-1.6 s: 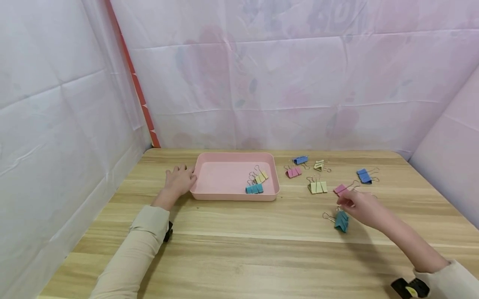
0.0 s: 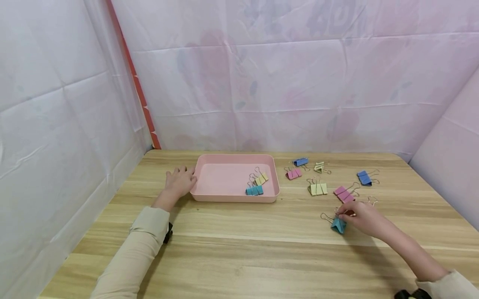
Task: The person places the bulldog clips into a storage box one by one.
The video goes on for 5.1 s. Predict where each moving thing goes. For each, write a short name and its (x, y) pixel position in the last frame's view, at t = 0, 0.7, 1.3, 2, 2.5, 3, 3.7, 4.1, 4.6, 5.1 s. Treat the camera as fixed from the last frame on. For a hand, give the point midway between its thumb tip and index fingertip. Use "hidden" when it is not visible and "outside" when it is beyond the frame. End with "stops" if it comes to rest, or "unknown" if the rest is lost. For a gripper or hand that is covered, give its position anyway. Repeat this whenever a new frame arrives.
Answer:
teal bulldog clip: (338, 225) (333, 218) (325, 213) (318, 205) (311, 201) (303, 196) (288, 191) (282, 189) (273, 186) (270, 186)
right hand: (349, 220) (344, 213) (336, 208) (330, 200) (323, 195) (315, 190) (300, 184) (293, 182) (283, 180) (278, 180)

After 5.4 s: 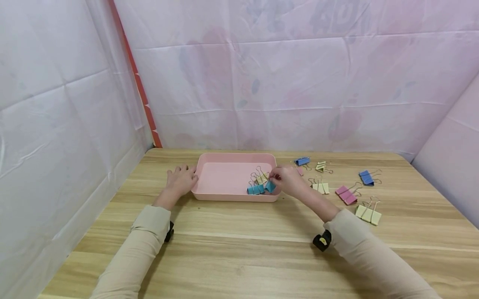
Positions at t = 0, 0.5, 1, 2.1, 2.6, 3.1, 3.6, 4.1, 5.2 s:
small pink bulldog clip: (299, 172) (299, 172) (299, 172) (299, 172) (299, 172) (299, 172) (290, 174) stops
right hand: (278, 181) (277, 183) (279, 184) (291, 160) (303, 156) (307, 162) (305, 167) stops

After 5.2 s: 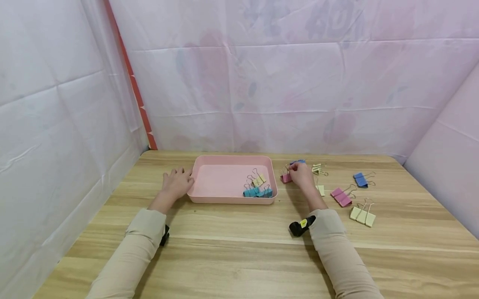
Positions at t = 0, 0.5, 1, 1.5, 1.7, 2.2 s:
small pink bulldog clip: (287, 178) (286, 177) (287, 174) (286, 172) (287, 170) (286, 166)
right hand: (300, 171) (300, 169) (300, 167) (300, 165) (300, 163) (300, 158)

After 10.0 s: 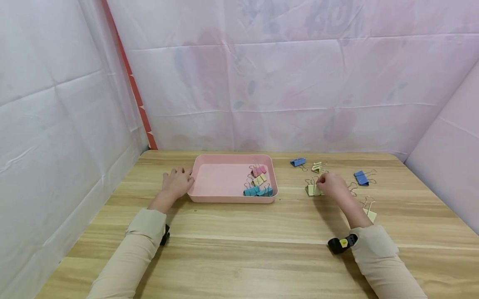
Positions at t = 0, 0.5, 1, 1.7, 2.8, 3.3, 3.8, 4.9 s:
large yellow bulldog clip: (315, 189) (315, 190) (315, 188) (313, 183) (303, 178) (296, 176) (291, 176) (272, 174)
right hand: (327, 186) (328, 185) (329, 182) (326, 179) (316, 172) (309, 169) (304, 170) (285, 167)

